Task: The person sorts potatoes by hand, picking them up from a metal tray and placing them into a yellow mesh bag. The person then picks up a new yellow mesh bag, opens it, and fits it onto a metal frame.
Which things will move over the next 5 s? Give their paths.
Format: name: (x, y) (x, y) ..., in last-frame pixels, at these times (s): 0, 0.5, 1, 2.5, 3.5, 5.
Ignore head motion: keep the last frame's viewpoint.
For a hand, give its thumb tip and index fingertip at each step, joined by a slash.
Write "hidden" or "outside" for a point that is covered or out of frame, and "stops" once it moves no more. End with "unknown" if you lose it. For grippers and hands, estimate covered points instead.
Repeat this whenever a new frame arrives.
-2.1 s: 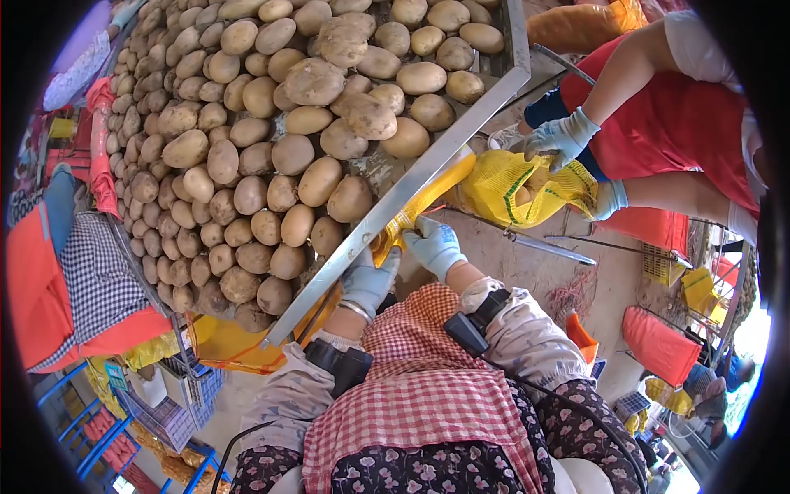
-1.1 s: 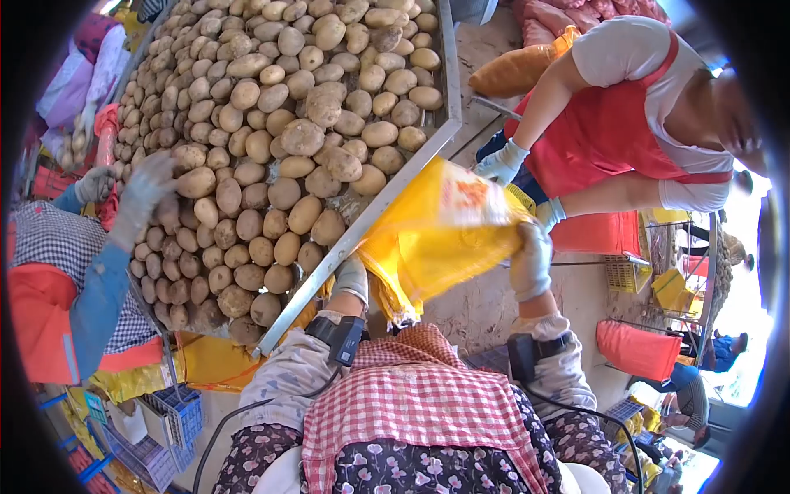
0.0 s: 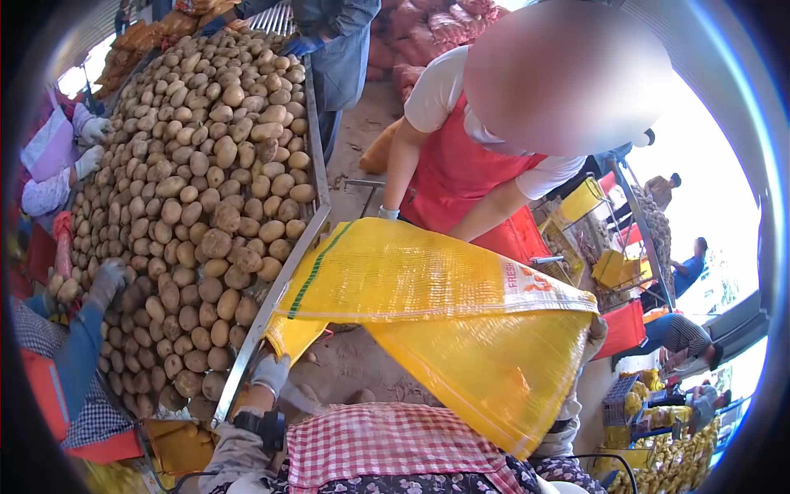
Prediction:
yellow mesh bag: (444, 303) (451, 312) (368, 321) (251, 221) (332, 230) (395, 239)
left hand: (285, 349)/(278, 356) (317, 314)/(270, 282) (90, 350)/(89, 299) (272, 261)/(269, 242) (294, 276)/(289, 232) (361, 215)/(363, 211)
right hand: (601, 322)/(576, 297) (604, 331)/(579, 308) (506, 290)/(480, 272) (253, 235)/(262, 240) (437, 204)/(424, 196) (430, 240)/(427, 235)

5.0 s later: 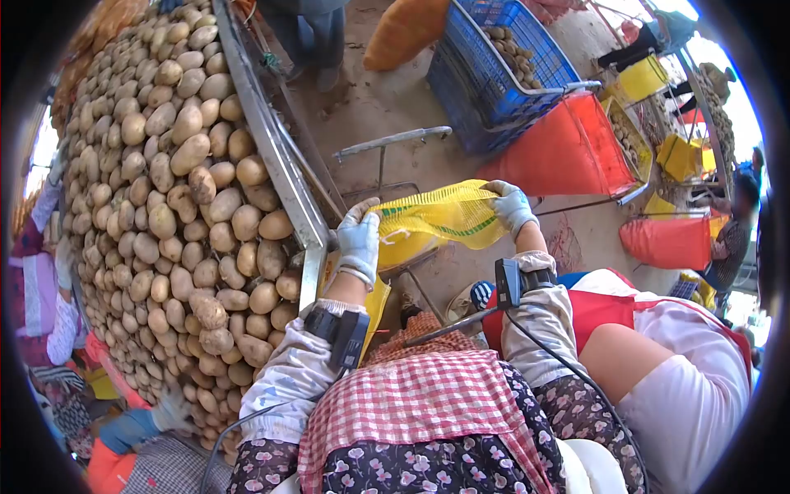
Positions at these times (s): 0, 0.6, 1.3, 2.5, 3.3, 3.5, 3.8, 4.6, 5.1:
yellow mesh bag: (432, 219) (438, 198) (407, 177) (410, 205) (411, 229) (410, 232) (413, 231) (411, 235) (371, 263)
left hand: (373, 206)/(375, 197) (371, 180)/(373, 182) (331, 172)/(320, 154) (360, 218)/(338, 187) (430, 349)/(429, 294) (422, 340)/(402, 291) (397, 324)/(391, 288) (394, 313)/(389, 279) (352, 370)/(346, 345)
right hand: (483, 199)/(478, 190) (491, 167)/(487, 170) (444, 138)/(443, 144) (453, 214)/(452, 198) (469, 308)/(445, 264) (477, 312)/(448, 270) (472, 298)/(464, 267) (463, 289)/(458, 264) (378, 305)/(359, 292)

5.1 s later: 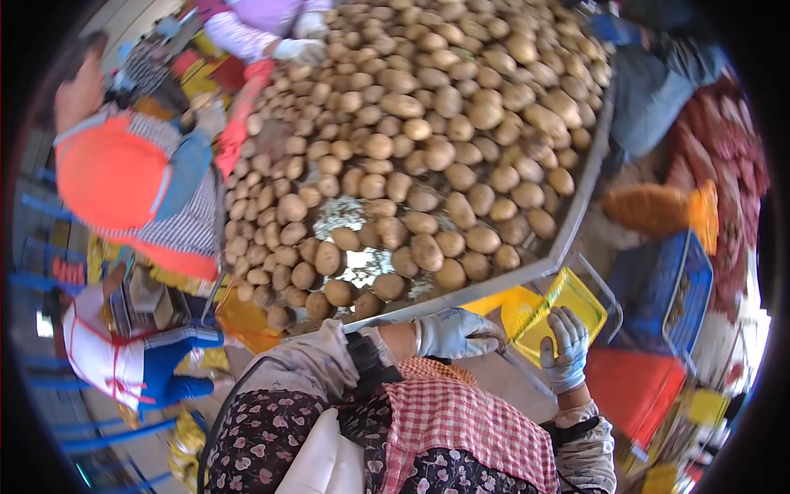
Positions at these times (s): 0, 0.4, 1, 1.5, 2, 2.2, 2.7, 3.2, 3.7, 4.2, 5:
handful of potatoes: hidden hidden hidden hidden hidden hidden (355, 213) (353, 210) (354, 207) (347, 212) (322, 220)
left hand: (490, 348)/(501, 331) (308, 276)/(278, 249) (258, 254)/(243, 234) (264, 246)/(262, 227) (265, 267)/(258, 252) (275, 259)/(272, 231) (278, 204)/(275, 186) (266, 183)/(252, 170) (263, 172)/(268, 153) (275, 176)/(271, 162) (284, 181)/(285, 168)
right hand: (546, 335)/(552, 316) (429, 297)/(436, 241) (339, 291)/(331, 247) (279, 224)/(278, 228) (240, 262)/(234, 261) (272, 240)/(271, 246) (347, 221)/(355, 200) (376, 174)/(343, 189) (362, 187)/(350, 194) (348, 194)/(340, 202) (325, 190)/(318, 202)

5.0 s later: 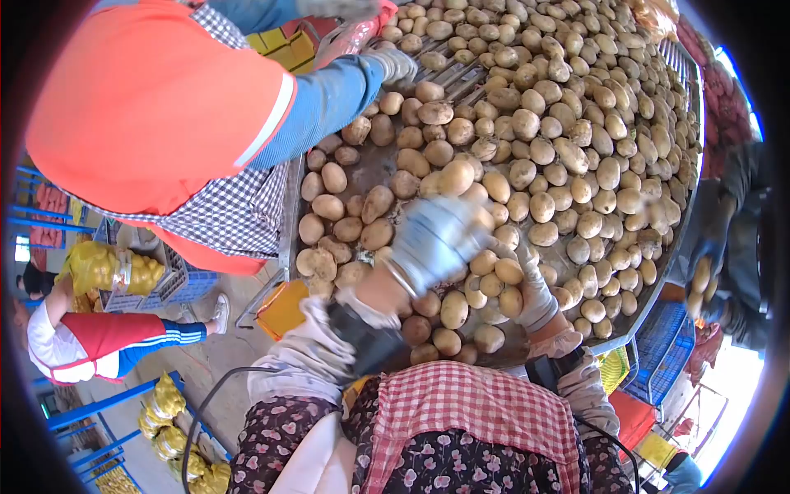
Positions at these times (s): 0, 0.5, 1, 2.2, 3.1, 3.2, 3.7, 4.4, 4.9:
handful of potatoes: (500, 279) (499, 281) (508, 290) (533, 302) (592, 359) (616, 372) (623, 443) hidden hidden
left hand: (479, 222)/(476, 199) (360, 215)/(363, 190) (394, 114)/(398, 108) (420, 205)/(406, 175) (598, 339)/(597, 344) (622, 356)/(619, 355) (642, 433)/(637, 437) (642, 389)/(639, 393) (438, 324)/(428, 293)
right hand: (522, 250)/(486, 246) (535, 255)/(487, 258) (545, 272)/(508, 274) (571, 287)/(533, 276) (623, 350)/(598, 330) (640, 371)/(623, 351) (625, 450)/(625, 436) (648, 399)/(646, 387) (509, 321)/(525, 284)

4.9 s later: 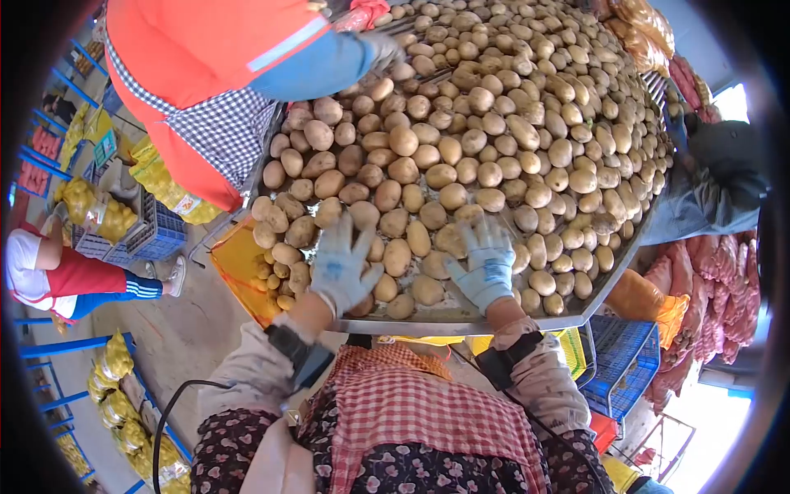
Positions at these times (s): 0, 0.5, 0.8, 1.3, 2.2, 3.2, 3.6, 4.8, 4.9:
handful of potatoes: hidden hidden (434, 192) (440, 219) (445, 219) (457, 228) (463, 245) (587, 340) (591, 373)
left hand: (375, 260)/(368, 224) (360, 259)/(353, 212) (346, 227)/(346, 196) (352, 199)/(349, 171) (355, 134)/(355, 108) (385, 187)/(383, 158) (368, 173)/(373, 152) (406, 196)/(403, 176) (411, 191)/(401, 170)
right hand: (447, 266)/(465, 227) (402, 203)/(421, 183) (441, 183)/(435, 174) (439, 208)/(434, 200) (466, 192)/(427, 198) (497, 208)/(453, 192) (480, 224)/(466, 218) (613, 338)/(600, 315) (611, 380)/(607, 355)

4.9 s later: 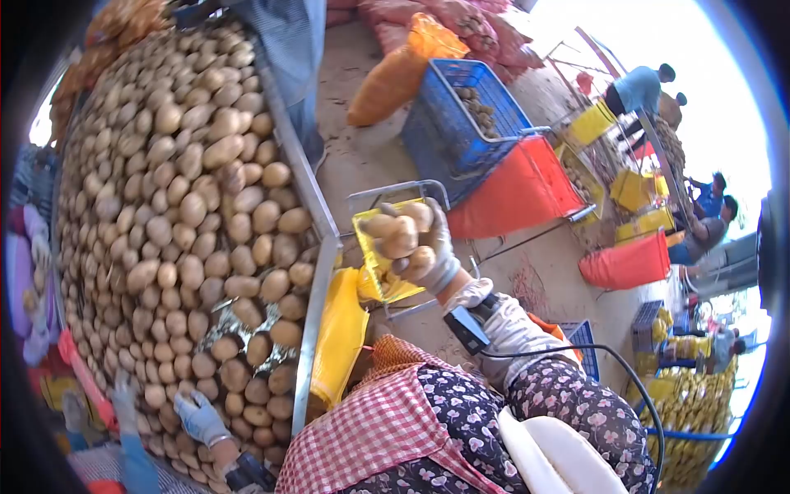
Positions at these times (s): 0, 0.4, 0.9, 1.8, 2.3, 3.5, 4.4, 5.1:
handful of potatoes: (402, 237) (549, 191) hidden hidden hidden hidden hidden hidden
left hand: (192, 391)/(177, 392) (185, 385)/(168, 390) (359, 269)/(338, 236) (203, 397)/(178, 406) (255, 458)/(228, 458) (220, 436)/(194, 431) (175, 415)/(160, 407) (136, 377)/(126, 379)
right hand: (428, 200)/(384, 208) (572, 196)/(549, 180) (407, 221)/(381, 219) (304, 333)/(271, 318) (228, 386)/(193, 371) (164, 355)/(156, 343) (149, 379)/(137, 351) (161, 380)/(147, 362)

